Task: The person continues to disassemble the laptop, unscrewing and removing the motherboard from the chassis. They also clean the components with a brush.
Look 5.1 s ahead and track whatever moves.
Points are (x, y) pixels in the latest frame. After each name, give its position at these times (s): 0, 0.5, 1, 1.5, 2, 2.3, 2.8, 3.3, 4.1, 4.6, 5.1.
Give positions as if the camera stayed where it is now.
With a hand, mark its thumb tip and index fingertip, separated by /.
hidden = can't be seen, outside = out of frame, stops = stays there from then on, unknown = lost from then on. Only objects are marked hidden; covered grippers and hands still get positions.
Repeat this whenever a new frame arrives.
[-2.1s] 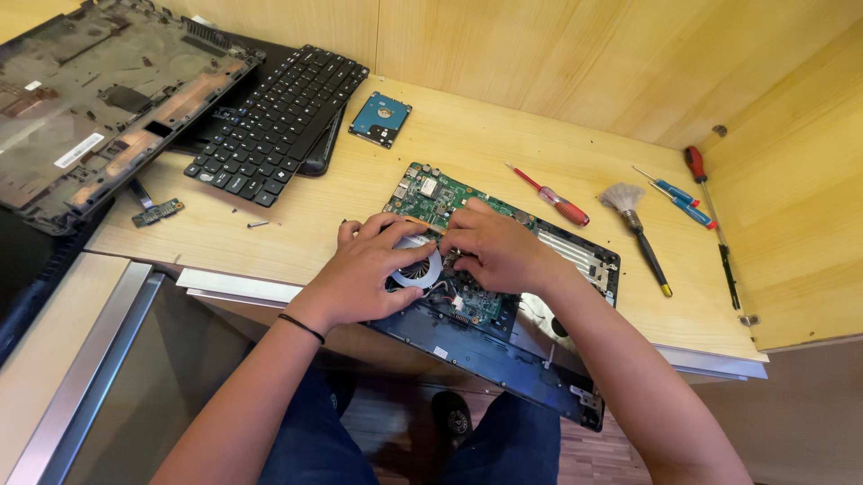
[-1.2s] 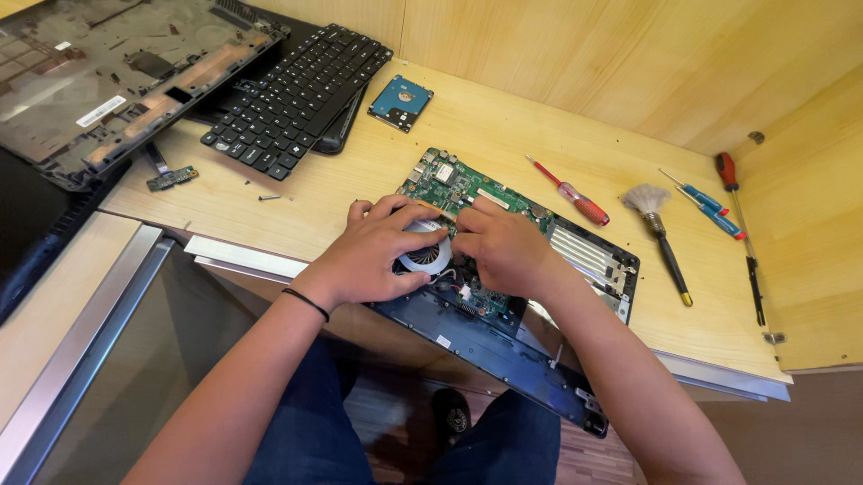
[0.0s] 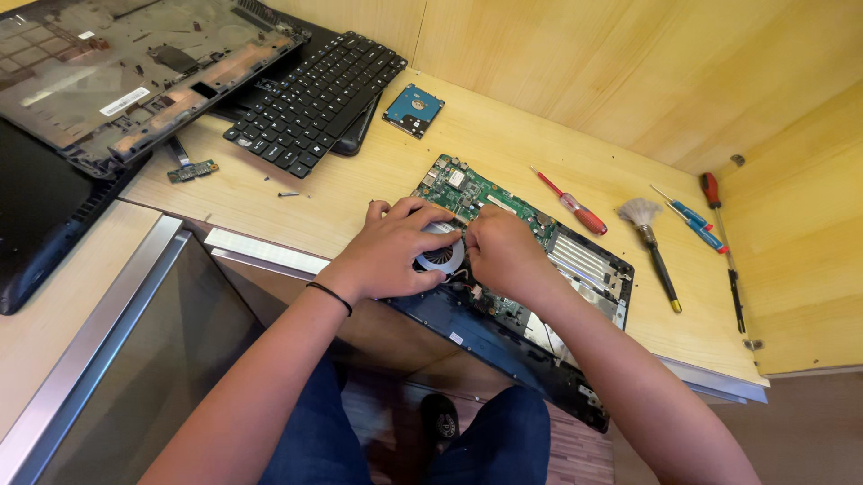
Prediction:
open laptop chassis with green motherboard: (502, 286) (494, 282) (501, 278) (512, 285) (519, 287) (517, 282) (515, 283) (517, 285) (514, 286) (519, 289) (516, 279)
left hand: (444, 281)/(459, 243) (443, 278)/(459, 243) (443, 280)/(452, 250) (452, 274)/(463, 239) (455, 272)/(466, 239) (455, 274)/(466, 242) (455, 278)/(466, 240) (456, 281)/(468, 225) (432, 292)/(458, 230) stops
right hand: (474, 251)/(477, 254) (478, 253)/(480, 252) (470, 243)/(473, 236) (483, 255)/(472, 250) (466, 245)/(477, 254) (464, 241)/(474, 254) (468, 238)/(475, 256) (474, 256)/(480, 259) (574, 304)/(574, 286) (567, 309)/(568, 289) (462, 324)/(455, 292)

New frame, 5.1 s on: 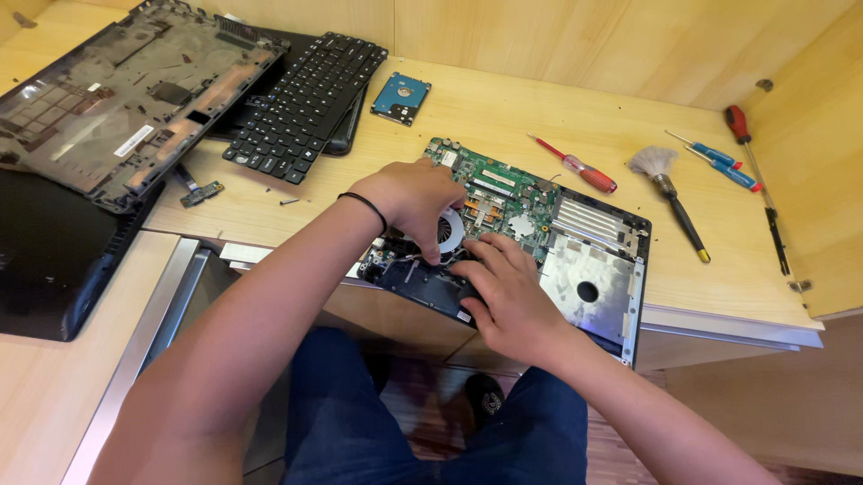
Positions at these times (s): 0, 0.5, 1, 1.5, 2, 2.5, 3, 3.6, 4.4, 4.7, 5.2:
open laptop chassis with green motherboard: (512, 249) (507, 247) (512, 248) (496, 249) (480, 252) (483, 256) (481, 254) (490, 257) (515, 254) (504, 249) (515, 247)
red screwdriver with clear neck and red shaft: (574, 164) (574, 164) (574, 164) (574, 164) (574, 164) (574, 164) (574, 164) (574, 164) (574, 164) (572, 137) (641, 121)
left hand: (436, 264)/(453, 209) (427, 239)/(449, 198) (389, 274)/(410, 205) (403, 274)/(407, 234) (401, 273)/(407, 229) (402, 272)/(405, 236) (402, 272)/(407, 237) (405, 273)/(409, 234) (417, 254)/(413, 240) (408, 243)/(414, 228) (415, 239)/(424, 219)
right hand: (465, 300)/(453, 271) (466, 299)/(452, 268) (508, 315)/(487, 296) (538, 297)/(510, 282) (470, 304)/(451, 260) (467, 305)/(446, 250) (474, 301)/(449, 245) (475, 300)/(455, 261) (720, 194)/(720, 186) (599, 138)/(585, 125) (661, 108)/(677, 98)

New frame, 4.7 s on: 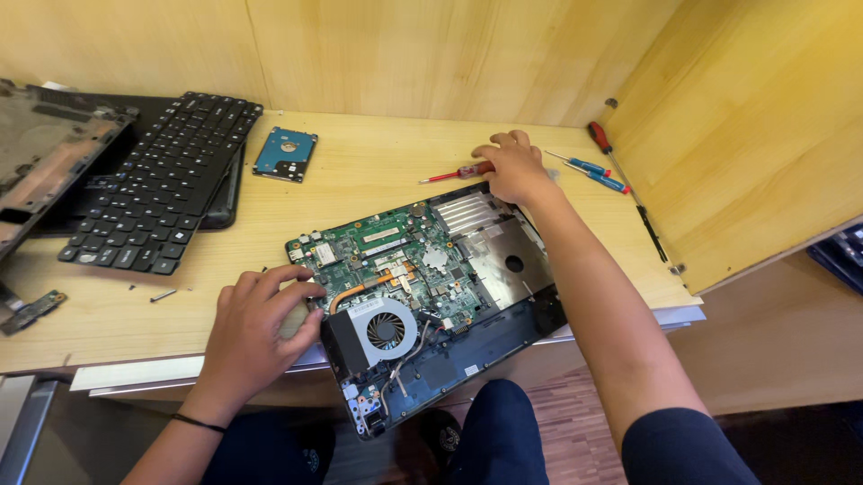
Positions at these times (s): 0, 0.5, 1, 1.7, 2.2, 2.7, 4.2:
red screwdriver with clear neck and red shaft: (465, 171) (518, 157) (467, 184) (422, 216) (423, 213) (394, 216) (405, 240)
left hand: (318, 316)/(322, 298) (324, 311)/(331, 288) (479, 315)/(471, 278) (494, 372)/(480, 311) (494, 372)/(479, 312) (478, 396)/(471, 319) (451, 398)/(465, 335)
right hand: (489, 169)/(474, 158) (535, 142)/(546, 131) (487, 149)/(494, 132) (457, 153)/(449, 185) (451, 154)/(448, 180) (389, 164)/(405, 197) (444, 232)/(437, 225)

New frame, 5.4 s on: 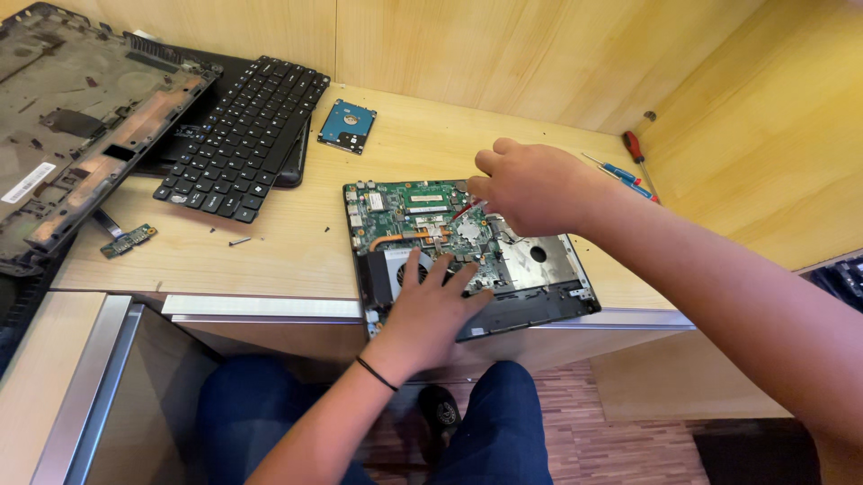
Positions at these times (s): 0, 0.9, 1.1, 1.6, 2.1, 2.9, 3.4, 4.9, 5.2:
open laptop chassis with green motherboard: (467, 257) (460, 249) (461, 249) (464, 247) (478, 259) (479, 252) stops
red screwdriver with clear neck and red shaft: (476, 201) (454, 182) (448, 178) (477, 164) (434, 161) (411, 160) (402, 167) stops
left hand: (472, 353)/(485, 297) (364, 217)/(380, 191) (348, 218)/(359, 177) (353, 216)/(362, 179) (363, 216)/(379, 194) (337, 198)/(351, 185) (369, 195)/(382, 179) (407, 165)/(412, 165) (407, 168)/(411, 164)
right hand: (496, 210)/(490, 195) (473, 176)/(454, 166) (475, 183)/(446, 176) (471, 156)/(475, 135) (434, 144)/(440, 135) (404, 118)/(432, 140) (418, 163)/(413, 155) (399, 142)/(413, 136) (406, 146)/(412, 142)

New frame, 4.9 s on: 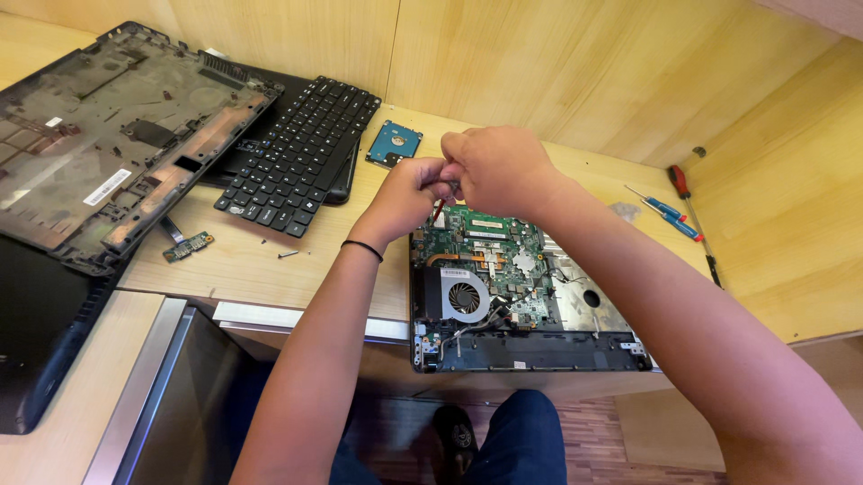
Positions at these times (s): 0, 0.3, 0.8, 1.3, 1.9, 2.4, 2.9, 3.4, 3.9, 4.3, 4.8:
red screwdriver with clear neck and red shaft: (445, 193) (446, 193) (449, 174) (488, 165) (580, 224) (600, 259) (636, 262) (672, 257) (679, 248) (679, 252) (673, 252)
left hand: (452, 191)/(457, 192) (451, 194)/(456, 191) (464, 199)/(451, 185) (414, 209)/(420, 197) (437, 237)/(437, 217) (438, 235)/(441, 217) (435, 237)/(440, 218) (436, 235)/(442, 217) (444, 232)/(449, 220) (505, 254)/(510, 250) (519, 259)/(532, 247)
right hand: (449, 171)/(462, 165) (455, 175)/(461, 171) (462, 179)/(445, 163) (498, 144)/(517, 119) (600, 204)/(621, 185) (629, 242)/(644, 229) (666, 236)/(675, 227) (701, 237)/(705, 232) (716, 239)/(724, 241) (709, 237)/(729, 237) (705, 241)/(721, 235)

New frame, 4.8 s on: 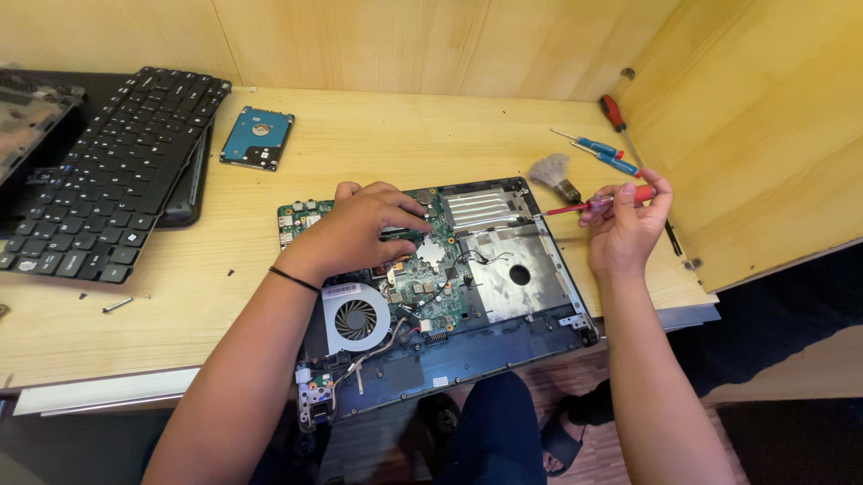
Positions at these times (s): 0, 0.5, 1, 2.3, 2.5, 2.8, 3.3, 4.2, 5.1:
red screwdriver with clear neck and red shaft: (600, 202) (492, 224) (460, 231) (455, 242) (454, 247) (450, 244) (438, 238) (436, 230) (455, 233)
left hand: (413, 251)/(427, 232) (410, 252)/(424, 238) (408, 251)/(422, 240) (407, 248)/(422, 232) (439, 237)/(461, 219) (465, 248)/(474, 241) (473, 246)/(465, 233) (456, 260)/(436, 247) (469, 268)/(435, 236)
right hand: (632, 182)/(649, 171) (492, 207)/(517, 168) (453, 227)/(477, 194) (461, 205)/(483, 218) (465, 246)/(467, 240) (493, 228)/(456, 227) (504, 239)/(459, 227) (498, 229)/(455, 218) (469, 231)/(460, 241)

